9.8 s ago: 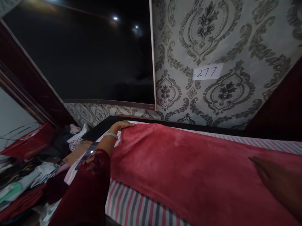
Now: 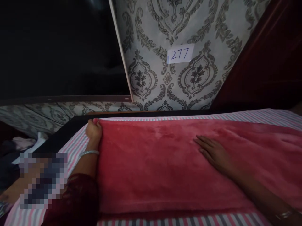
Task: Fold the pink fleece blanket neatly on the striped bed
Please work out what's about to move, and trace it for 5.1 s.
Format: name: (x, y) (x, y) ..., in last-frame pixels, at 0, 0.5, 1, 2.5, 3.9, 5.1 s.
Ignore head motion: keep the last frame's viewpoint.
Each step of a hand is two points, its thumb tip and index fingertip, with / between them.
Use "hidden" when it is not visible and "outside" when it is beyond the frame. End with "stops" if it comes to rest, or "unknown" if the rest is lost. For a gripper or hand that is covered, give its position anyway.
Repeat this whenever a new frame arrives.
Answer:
pink fleece blanket: (212, 166) (197, 164) (173, 158) (156, 164) (186, 161) (181, 143)
left hand: (100, 123)/(97, 123) (99, 132)/(97, 137) unknown
right hand: (200, 149)/(194, 140) (179, 131)/(175, 125) (128, 131)/(125, 126) (125, 156)/(123, 157) (185, 193)/(177, 187) outside

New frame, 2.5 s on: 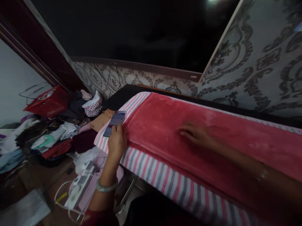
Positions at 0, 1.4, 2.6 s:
pink fleece blanket: (222, 151) (264, 164) (257, 144)
left hand: (124, 132)/(122, 123) (178, 151)/(181, 147) (263, 182)/(260, 176)
right hand: (180, 131)/(175, 130) (246, 191)/(234, 181) unknown

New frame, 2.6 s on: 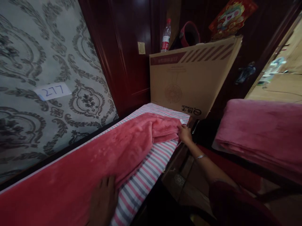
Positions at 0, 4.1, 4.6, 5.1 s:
pink fleece blanket: (92, 169) (105, 158) (107, 154) (120, 153)
right hand: (180, 132)/(177, 127) (182, 110)/(182, 109) (181, 97)/(180, 96) (182, 116)/(182, 115)

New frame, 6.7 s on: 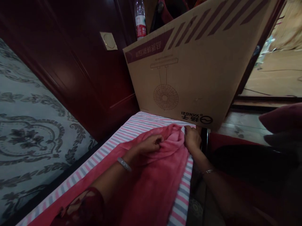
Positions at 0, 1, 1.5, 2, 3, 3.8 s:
pink fleece blanket: (132, 191) (129, 185) (146, 174) (150, 181) (146, 177) (114, 220)
left hand: (158, 149)/(162, 145) (142, 116)/(144, 117) (143, 110)/(145, 106) (148, 119)/(145, 121) (139, 123)/(137, 126) (123, 141)/(119, 141)
right hand: (186, 130)/(184, 128) (185, 130)/(186, 126) (186, 129)/(187, 124) (187, 128)/(187, 125) (190, 128)/(188, 124) (193, 128)/(190, 124)

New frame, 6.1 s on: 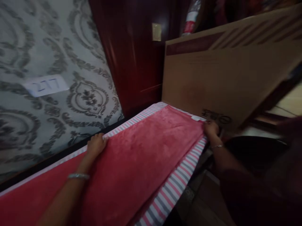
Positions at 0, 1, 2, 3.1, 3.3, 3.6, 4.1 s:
pink fleece blanket: (116, 173) (126, 153) (128, 150) (127, 151) (127, 148) (128, 152) (129, 157)
left hand: (109, 137)/(107, 136) (154, 158)/(155, 154) (167, 160)/(172, 157) (148, 145)/(148, 134) (149, 147)/(149, 136) stops
right hand: (205, 122)/(203, 122) (203, 122)/(204, 123) (198, 129)/(195, 128) (168, 105)/(170, 108) unknown

